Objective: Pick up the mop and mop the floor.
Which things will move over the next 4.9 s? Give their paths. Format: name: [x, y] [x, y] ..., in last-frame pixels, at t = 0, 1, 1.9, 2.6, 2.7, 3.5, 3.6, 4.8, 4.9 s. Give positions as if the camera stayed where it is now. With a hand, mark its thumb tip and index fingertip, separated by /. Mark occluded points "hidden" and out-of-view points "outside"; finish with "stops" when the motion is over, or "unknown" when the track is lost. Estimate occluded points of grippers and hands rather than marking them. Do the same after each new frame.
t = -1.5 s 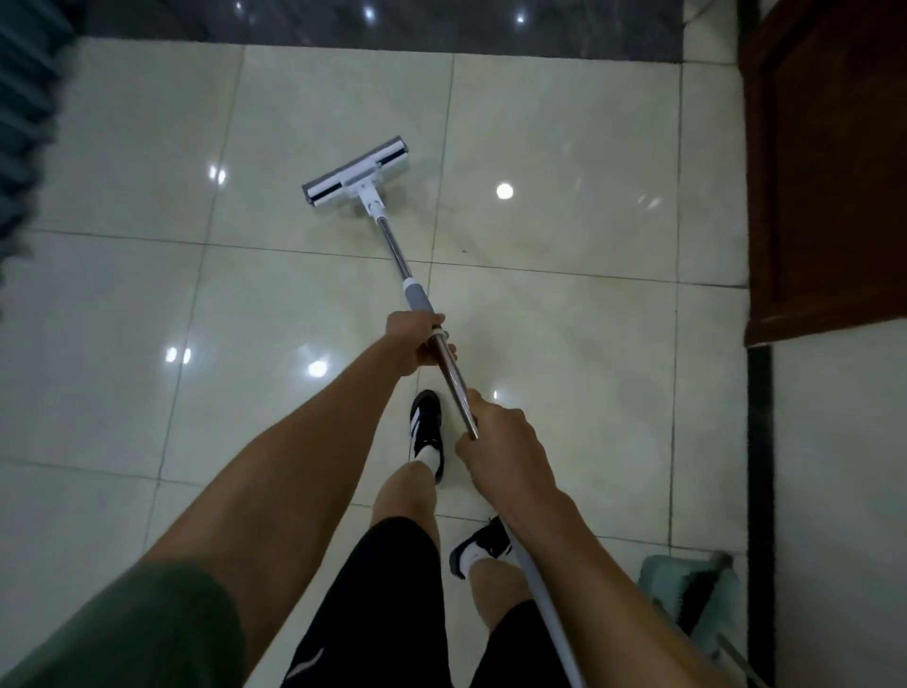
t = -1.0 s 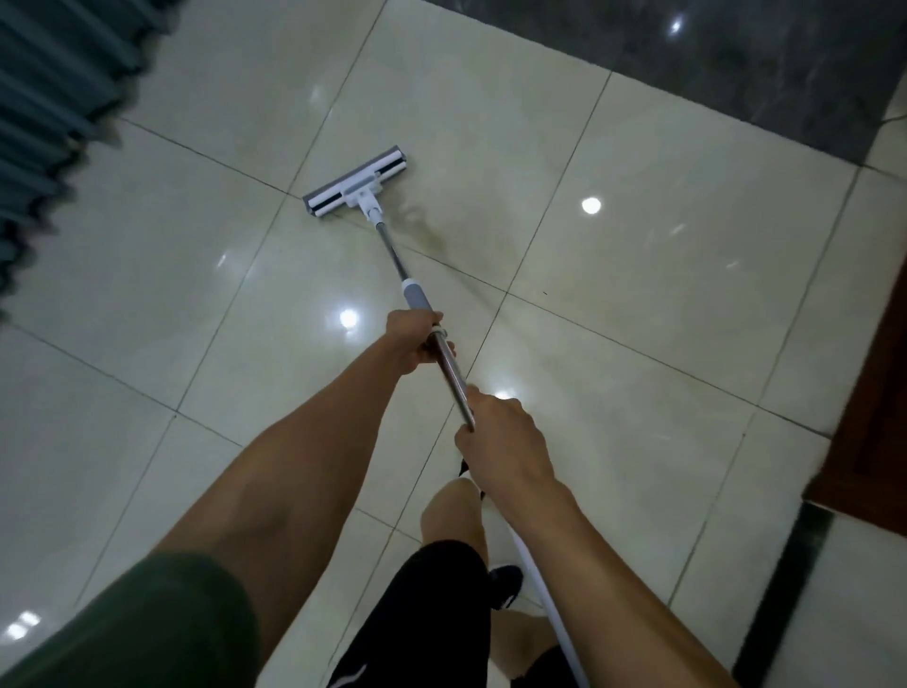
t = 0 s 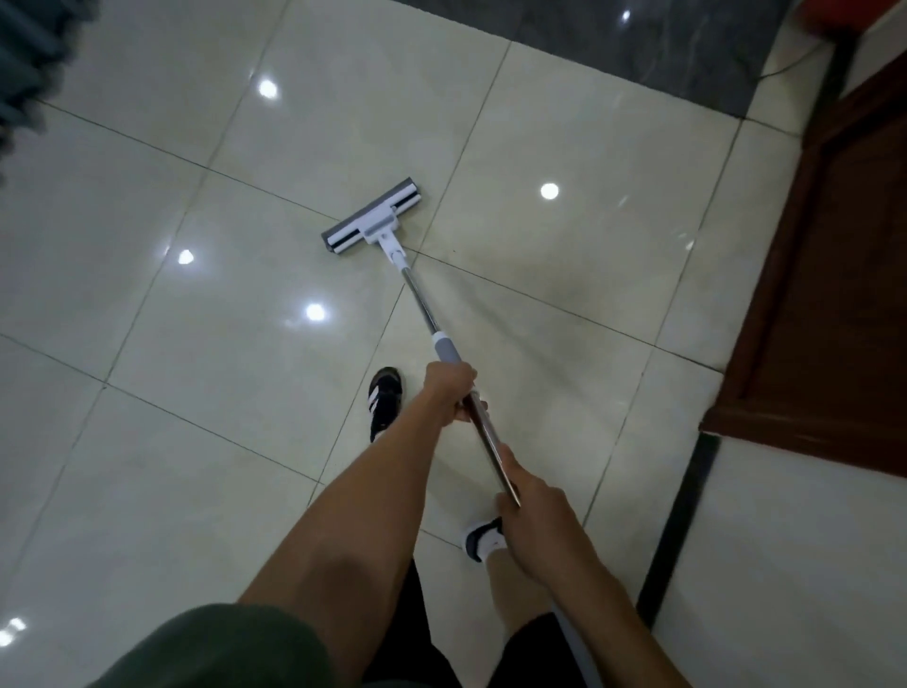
white flat mop with metal handle: [475, 407] [337, 286] [219, 548] [247, 326] [253, 308] outside outside [210, 295] [248, 279]
left hand: [474, 378]/[464, 381] [358, 263]/[351, 270] [272, 516]/[272, 505] [296, 322]/[298, 316] [304, 306]/[309, 299] [78, 396]/[80, 385] [49, 410]/[51, 400] [268, 311]/[273, 307] [304, 298]/[306, 295]
right hand: [501, 488]/[503, 433] [319, 328]/[337, 291] [111, 643]/[176, 606] [156, 345]/[207, 337] [168, 325]/[218, 322] outside outside [99, 277]/[149, 288] [143, 257]/[193, 266]

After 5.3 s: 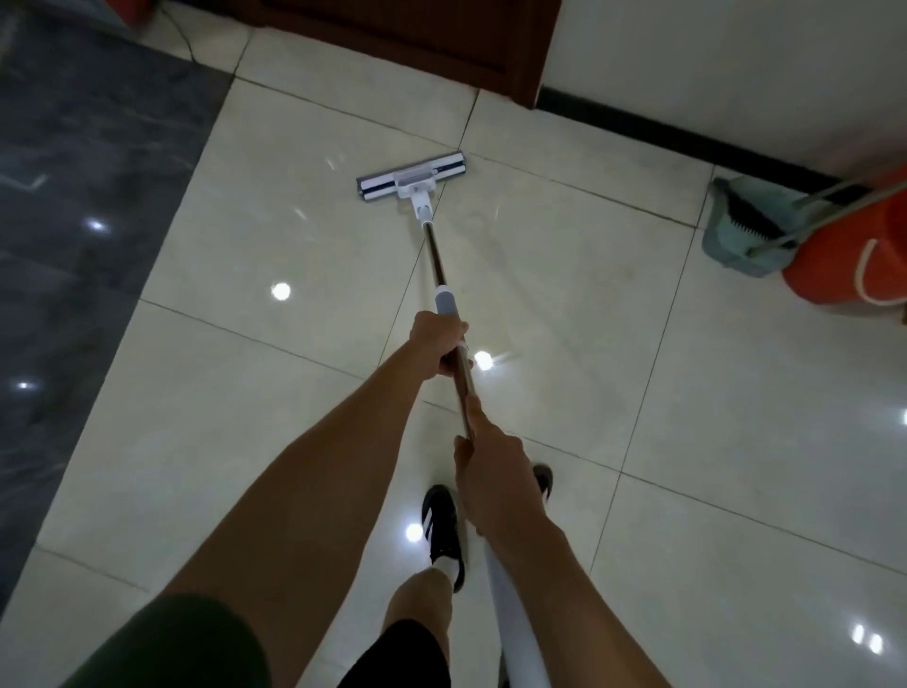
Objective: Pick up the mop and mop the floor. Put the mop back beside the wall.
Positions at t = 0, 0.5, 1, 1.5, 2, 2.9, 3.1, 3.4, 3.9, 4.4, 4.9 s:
white flat mop with metal handle: [459, 363] [512, 249] [505, 217] [519, 286] [538, 479] outside outside [804, 665] [837, 554] [884, 356] [881, 150]
left hand: [465, 328]/[455, 333] [510, 229]/[498, 237] [500, 196]/[490, 207] [513, 263]/[507, 269] [524, 434]/[522, 439] [680, 676]/[661, 667] outside/[691, 669] [751, 651]/[726, 599] [779, 532]/[755, 493] [819, 365]/[778, 342] [826, 189]/[798, 192]
right hand: [463, 429]/[474, 381] [548, 307]/[543, 287] [544, 265]/[537, 251] [554, 346]/[554, 305] [589, 583]/[575, 549] outside outside outside outside outside outside

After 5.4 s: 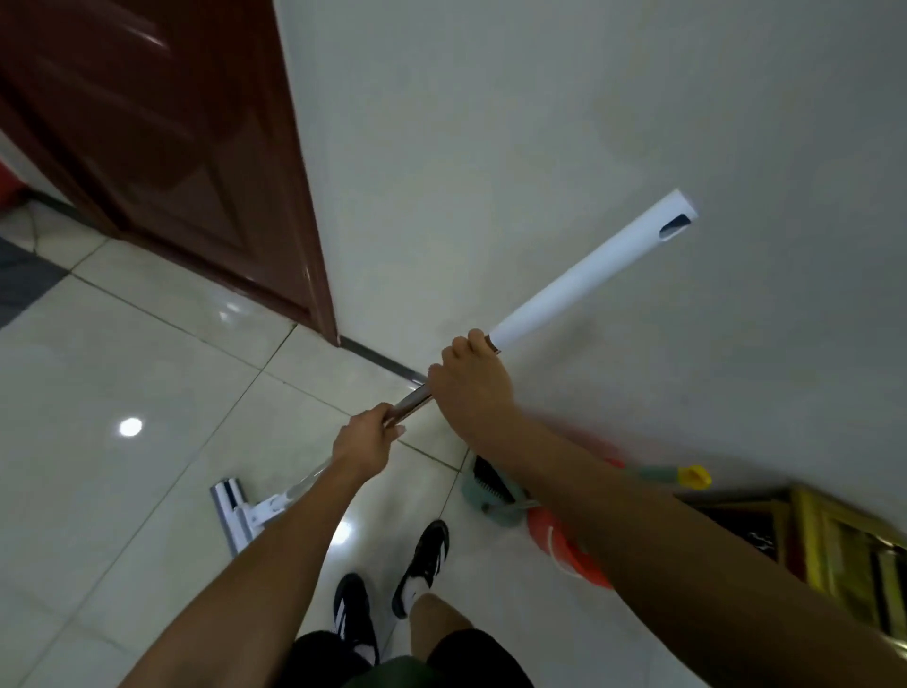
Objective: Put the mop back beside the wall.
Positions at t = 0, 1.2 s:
white flat mop with metal handle: [404, 407] [486, 237]
left hand: [402, 422]/[393, 417] [487, 264]/[474, 270]
right hand: [448, 389]/[454, 383] [528, 178]/[526, 192]

